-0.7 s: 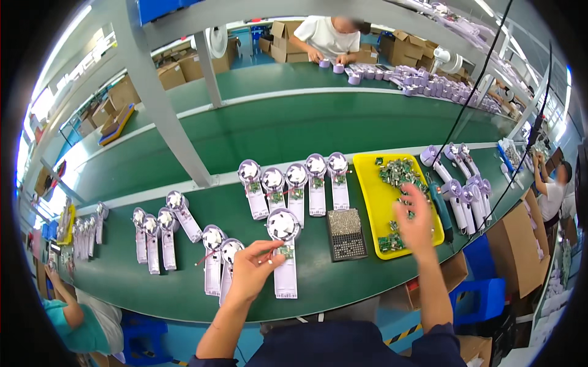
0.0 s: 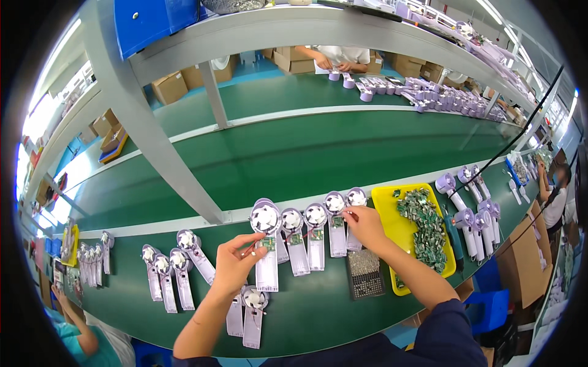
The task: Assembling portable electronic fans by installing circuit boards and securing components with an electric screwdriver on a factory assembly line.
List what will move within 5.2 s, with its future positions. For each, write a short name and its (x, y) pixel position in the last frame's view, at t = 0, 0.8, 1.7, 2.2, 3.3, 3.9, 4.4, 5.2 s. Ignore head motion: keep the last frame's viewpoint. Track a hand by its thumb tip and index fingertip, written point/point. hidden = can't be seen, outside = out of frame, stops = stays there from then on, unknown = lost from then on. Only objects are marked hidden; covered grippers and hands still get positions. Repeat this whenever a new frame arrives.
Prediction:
lilac fan housing with circuit board: (266, 243) (290, 140) (284, 121) (281, 113) stops
pair of lilac fan housings: (345, 221) (351, 155) (283, 122) (297, 108) stops
bunch of three lilac fan housings: (296, 239) (296, 239) (296, 239) (295, 240) (294, 240) (295, 239) (296, 237) (330, 165)
left hand: (265, 252)/(263, 236) (289, 142)/(287, 135) (264, 128)/(266, 118) (272, 239)/(272, 217) (291, 228)/(290, 225) (291, 229)/(289, 221) (287, 228)/(294, 220) (291, 338)/(291, 335)
right hand: (343, 216)/(345, 211) (353, 147)/(356, 153) (294, 125)/(297, 121) (327, 248)/(315, 227) (300, 224)/(300, 220) (290, 226)/(295, 226) (292, 223)/(294, 223) (329, 150)/(328, 151)

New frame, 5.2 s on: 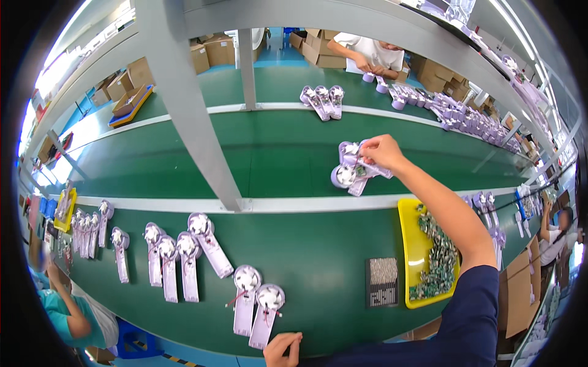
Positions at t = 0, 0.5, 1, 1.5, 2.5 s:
bunch of three lilac fan housings: (359, 168) (360, 110) (365, 105) stops
left hand: (298, 342)/(298, 338) (290, 349)/(287, 344) (294, 337)/(295, 334) (255, 319)/(236, 304) (229, 280)/(219, 263)
right hand: (361, 152)/(360, 153) (370, 95)/(371, 94) (372, 110)/(369, 109) (311, 337)/(305, 312) (265, 291)/(263, 273)

